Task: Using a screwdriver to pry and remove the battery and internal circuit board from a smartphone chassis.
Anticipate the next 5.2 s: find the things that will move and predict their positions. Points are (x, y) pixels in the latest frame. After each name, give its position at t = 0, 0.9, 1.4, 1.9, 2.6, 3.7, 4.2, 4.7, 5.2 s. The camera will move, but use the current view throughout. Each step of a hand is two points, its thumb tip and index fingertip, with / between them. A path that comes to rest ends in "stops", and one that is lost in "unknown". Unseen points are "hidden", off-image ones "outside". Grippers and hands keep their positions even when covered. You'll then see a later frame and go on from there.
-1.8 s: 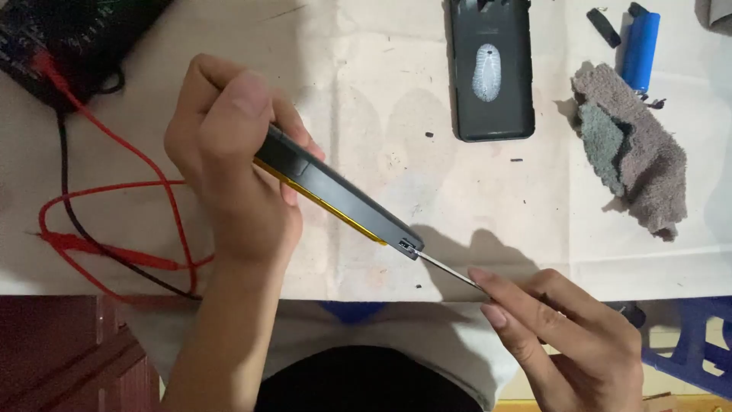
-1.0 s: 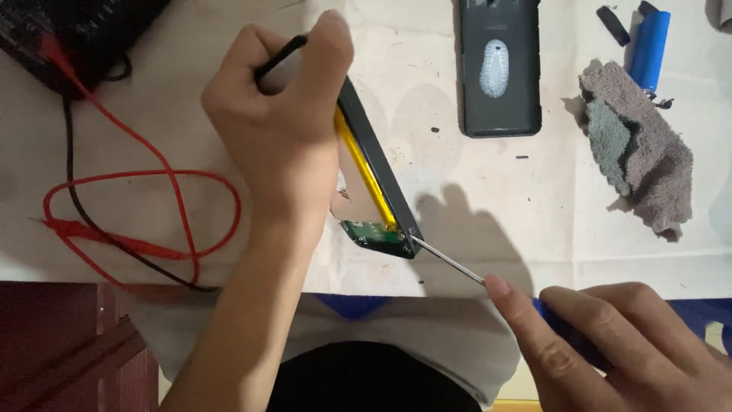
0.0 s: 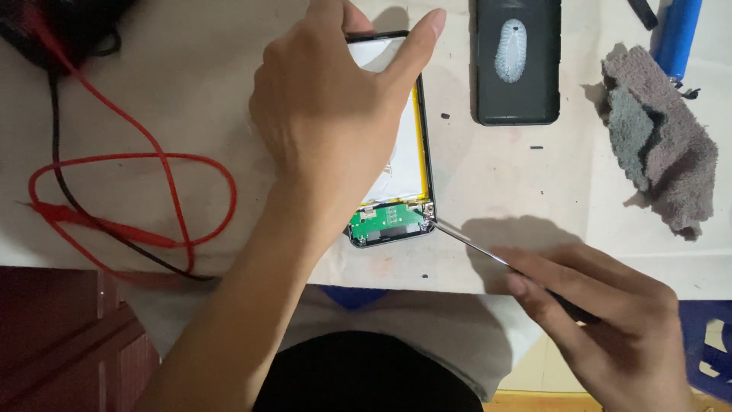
open black chassis with battery and green circuit board: (387, 140) (390, 142) (391, 141) (391, 140) (392, 141) (392, 145) (408, 149) (386, 153) (391, 151)
blue-handled screwdriver: (532, 280) (524, 260) (522, 259) (516, 261) (526, 286) (506, 319) (507, 324) (512, 326) (525, 313)
left hand: (431, 17)/(357, 61) (431, 30)/(371, 61) (429, 30)/(370, 42) (433, 17)/(378, 33) (432, 22)/(379, 43) (408, 19)/(353, 40) (437, 21)/(343, 8) (394, 19)/(350, 21) (388, 23)/(347, 46)
right hand: (516, 286)/(500, 258) (505, 267)/(493, 234) (505, 268)/(494, 235) (506, 271)/(489, 235) (510, 286)/(498, 251) (485, 319)/(467, 266) (505, 328)/(478, 283) (490, 341)/(480, 279) (503, 327)/(476, 272)

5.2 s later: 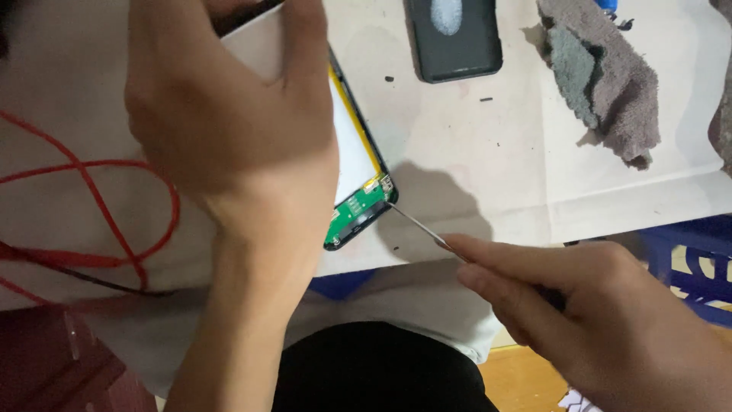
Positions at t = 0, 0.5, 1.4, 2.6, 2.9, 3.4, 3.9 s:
open black chassis with battery and green circuit board: (324, 122) (326, 127) (308, 132) (312, 135) (316, 135) (312, 137) (311, 139)
blue-handled screwdriver: (494, 270) (483, 279) (460, 289) (449, 274) (451, 244) (436, 302) (406, 321)
left hand: outside/(245, 7) outside outside/(235, 49) outside/(268, 26) (297, 0)/(278, 26) outside outside/(257, 31)
right hand: (475, 288)/(442, 238) (465, 291)/(435, 237) (444, 298)/(434, 243) (446, 277)/(400, 251) (434, 253)/(397, 231) (397, 408)/(401, 258) (409, 332)/(380, 274)

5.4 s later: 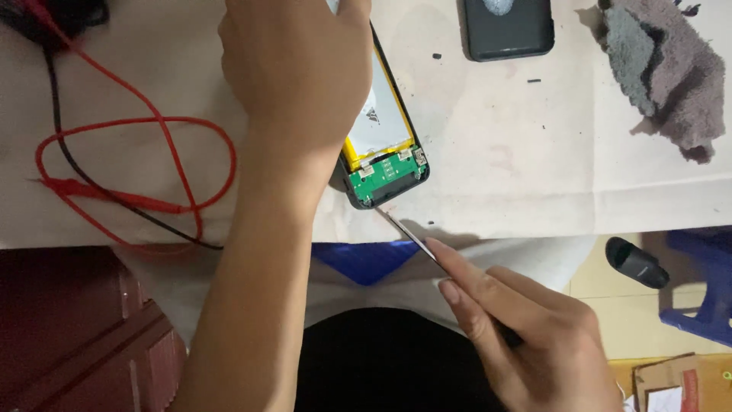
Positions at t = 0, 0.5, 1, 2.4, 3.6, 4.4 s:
blue-handled screwdriver: (457, 280) (433, 284) (431, 287) (484, 262) (505, 240) (529, 208)
right hand: (452, 299)/(435, 241) (429, 302)/(421, 252) (424, 300)/(413, 248) (527, 308)/(452, 211) (500, 255)/(474, 200) (574, 249)/(475, 213)

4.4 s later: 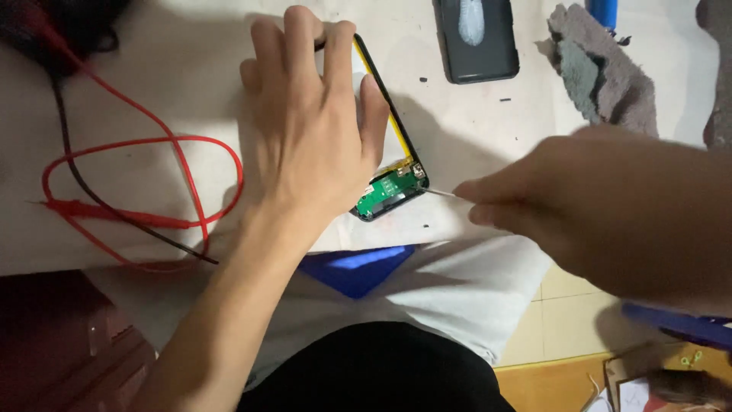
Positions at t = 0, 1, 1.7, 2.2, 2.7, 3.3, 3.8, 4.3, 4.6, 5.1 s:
blue-handled screwdriver: (509, 211) (486, 243) (499, 205) (492, 219) (490, 210) (489, 204) (490, 207) (508, 213) (502, 213) (502, 218)
left hand: (371, 80)/(344, 38) (347, 70)/(342, 36) (351, 71)/(346, 37) (351, 66)/(346, 37) (338, 68)/(346, 36) (338, 70)/(348, 31) (337, 67)/(348, 29) (346, 72)/(347, 34) (346, 69)/(349, 24) (339, 69)/(348, 27)
right hand: (550, 243)/(463, 218) (480, 251)/(450, 205) (496, 229)/(442, 183) (483, 231)/(443, 192) (479, 227)/(442, 187) (486, 229)/(444, 191) (485, 229)/(444, 189) (485, 241)/(443, 191) stops

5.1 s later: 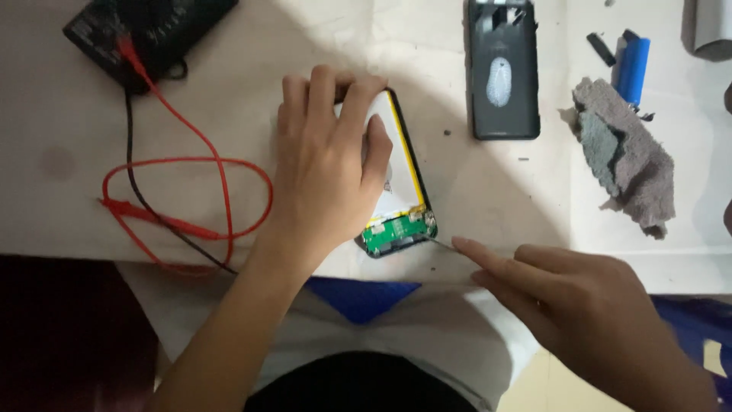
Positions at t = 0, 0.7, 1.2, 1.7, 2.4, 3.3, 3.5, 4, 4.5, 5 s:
open black chassis with battery and green circuit board: (379, 171) (375, 172) (376, 175) (376, 174) (383, 155) (367, 37) (368, 31) (375, 20) (378, 21) (381, 16)
blue-handled screwdriver: (506, 275) (503, 270) (507, 275) (510, 275) (553, 209) outside outside outside outside outside
left hand: (371, 122)/(382, 90) (373, 120)/(384, 85) (374, 121)/(385, 84) (372, 121)/(383, 90) (408, 136)/(413, 105) (417, 84)/outside (419, 85)/outside (421, 71)/outside (425, 70)/outside (428, 66)/outside
right hand: (487, 292)/(456, 241) (485, 289)/(455, 239) (484, 289)/(462, 242) (487, 293)/(462, 242) (556, 225)/(560, 200) outside outside outside outside outside

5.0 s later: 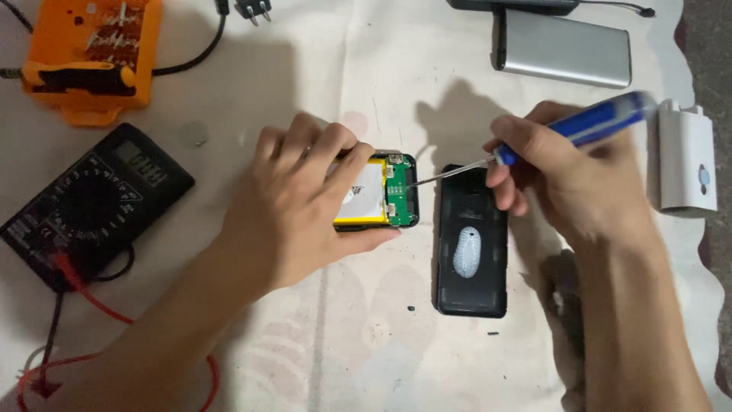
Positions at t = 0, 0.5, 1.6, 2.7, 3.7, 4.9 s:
blue-handled screwdriver: (528, 144) (518, 149) (512, 158) (504, 161) (498, 173) (491, 178)
left hand: (394, 234)/(354, 155) (394, 235)/(356, 153) (393, 237)/(358, 150) (391, 238)/(363, 150) (391, 240)/(360, 155) (405, 251)/(394, 168)
right hand: (494, 128)/(500, 151) (506, 122)/(537, 132) (547, 107)/(570, 138) (527, 138)/(535, 150) (512, 150)/(531, 159) (516, 134)/(534, 163)

